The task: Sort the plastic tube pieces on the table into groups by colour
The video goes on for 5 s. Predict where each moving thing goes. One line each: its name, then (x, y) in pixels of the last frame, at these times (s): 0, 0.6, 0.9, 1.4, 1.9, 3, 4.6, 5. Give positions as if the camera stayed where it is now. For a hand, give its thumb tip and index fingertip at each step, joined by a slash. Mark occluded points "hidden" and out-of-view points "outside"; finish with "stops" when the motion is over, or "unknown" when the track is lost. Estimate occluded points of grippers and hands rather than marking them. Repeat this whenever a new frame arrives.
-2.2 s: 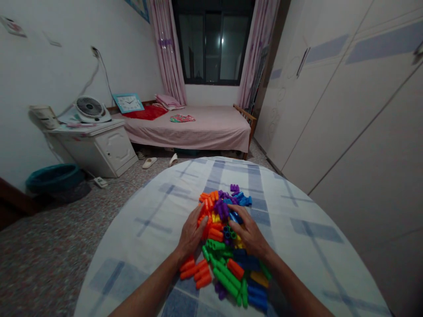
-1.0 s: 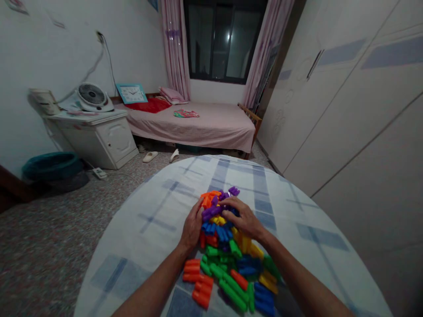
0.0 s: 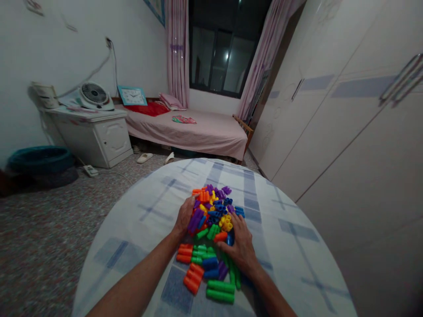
yellow tube piece: hidden hidden hidden hidden hidden (233, 227) (253, 221) (246, 228)
left hand: (203, 210)/(200, 196) (195, 198)/(200, 195) (196, 199)/(200, 196) stops
right hand: (221, 240)/(230, 214) (224, 237)/(229, 219) (224, 237)/(228, 220) (225, 237)/(228, 221) (226, 237)/(228, 220) (237, 240)/(234, 224) (255, 222)/(253, 216) (246, 228)/(242, 223)

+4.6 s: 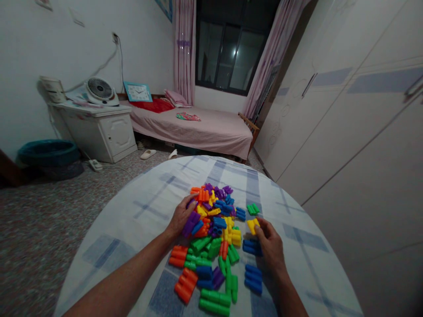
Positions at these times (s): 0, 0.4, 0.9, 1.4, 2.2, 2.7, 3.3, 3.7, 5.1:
yellow tube piece: (253, 226) (245, 234) (245, 255) stops
green tube piece: hidden hidden (236, 231) (236, 234) (251, 223) (263, 216) stops
long yellow tube piece: hidden hidden hidden hidden (230, 233) (230, 233) (232, 229) (239, 222) (251, 234)
small green tube piece: hidden hidden hidden hidden (230, 261) (230, 261) (231, 250) (248, 230) (262, 222)
right hand: (256, 225)/(254, 219) (246, 232)/(242, 225) (243, 233)/(238, 228) (237, 245)/(232, 225) (254, 228)/(253, 224) (241, 270)/(238, 253) (239, 257)/(234, 249) (250, 235)/(246, 231) (215, 259)/(212, 252)

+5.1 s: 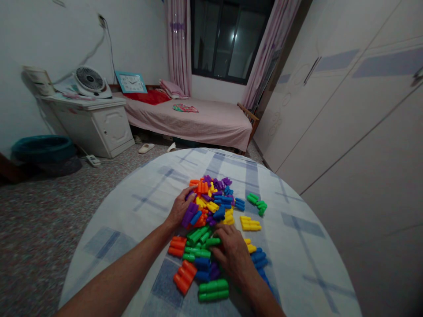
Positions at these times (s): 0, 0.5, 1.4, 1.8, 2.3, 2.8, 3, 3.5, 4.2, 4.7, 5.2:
green tube piece: (213, 242) (237, 245) (260, 218) (269, 213) (269, 213) (269, 213) (269, 213) (269, 213) (269, 213) hidden hidden
green tube piece: (222, 262) (222, 262) (262, 227) (270, 231) (271, 229) (271, 229) (271, 229) (271, 229) (271, 229) (271, 229) (269, 214)
bunch of green tube pieces: (197, 254) (197, 254) (197, 254) (197, 254) (197, 254) (197, 254) (197, 254) (197, 255) (243, 221) (262, 204) (262, 203)
large green tube piece: (213, 291) (213, 291) (213, 291) (213, 291) (211, 293) (209, 299) stops
right hand: (214, 247)/(212, 241) (237, 248)/(234, 247) (257, 220)/(258, 217) (269, 215)/(274, 209) (235, 284)/(225, 266) (229, 264)/(221, 262) (217, 249)/(211, 247) (201, 267)/(198, 250) (241, 225)/(240, 221) (269, 201)/(270, 197) (267, 222)/(265, 222)

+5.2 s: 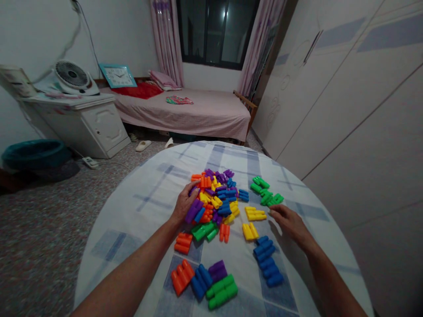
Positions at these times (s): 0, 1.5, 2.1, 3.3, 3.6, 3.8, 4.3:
yellow tube piece: (250, 232) (248, 230) (232, 222) (251, 232) stops
blue tube piece: (264, 248) (256, 254) (240, 210) (235, 194) (239, 190) (237, 188) (240, 193)
blue tube piece: (271, 272) (261, 268) hidden (239, 243) stops
left hand: (197, 189)/(200, 182) (197, 188)/(199, 182) (196, 189)/(198, 182) (230, 194)/(235, 186) (234, 200)/(239, 192) (234, 200)/(239, 194) (237, 202)/(247, 192)
right hand: (272, 212)/(270, 211) (258, 267)/(249, 242) (236, 214)/(234, 201) (266, 207)/(261, 201) (265, 208)/(259, 201) stops

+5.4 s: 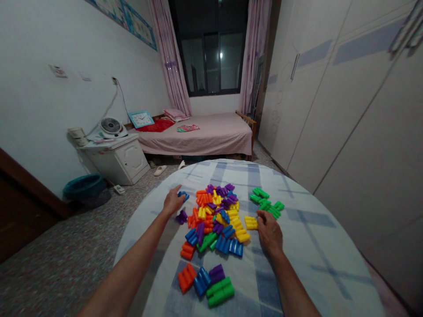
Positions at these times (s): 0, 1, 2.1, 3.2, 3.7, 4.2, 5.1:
blue tube piece: (235, 248) (235, 248) (235, 248) (235, 248) (240, 251) (242, 257) (197, 199)
small blue tube piece: (228, 232) (227, 221) (184, 199) (167, 218) stops
left hand: (184, 194)/(182, 185) (229, 223)/(228, 222) (186, 202)/(186, 196) (235, 201)/(237, 196) (238, 252)/(241, 244) (238, 260)/(247, 252) (200, 205)/(200, 194)

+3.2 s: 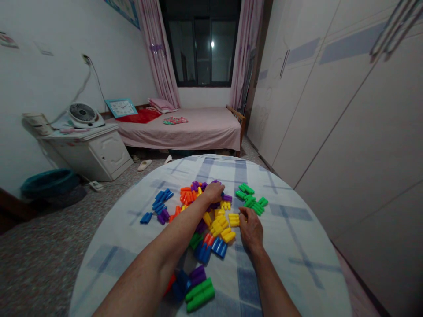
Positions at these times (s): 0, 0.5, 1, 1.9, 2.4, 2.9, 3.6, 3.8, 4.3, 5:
blue tube piece: (220, 247) (223, 250) (225, 255) (181, 196) (173, 192) stops
small purple tube piece: (163, 216) (163, 216) (163, 216) (163, 216) (163, 216) (169, 214) (180, 212) (179, 208) hidden hidden
long purple tube piece: (181, 233) (181, 233) (181, 233) (181, 233) (181, 233) (181, 233) (181, 233) (181, 233) (180, 235) (177, 255)
left hand: (221, 198)/(223, 192) (221, 251)/(224, 243) (220, 259)/(230, 251) (183, 203)/(184, 191) (167, 200)/(168, 193) (166, 218)/(172, 213) (180, 214)/(182, 206) (178, 211)/(180, 202) (187, 238)/(189, 219) (180, 266)/(183, 245)

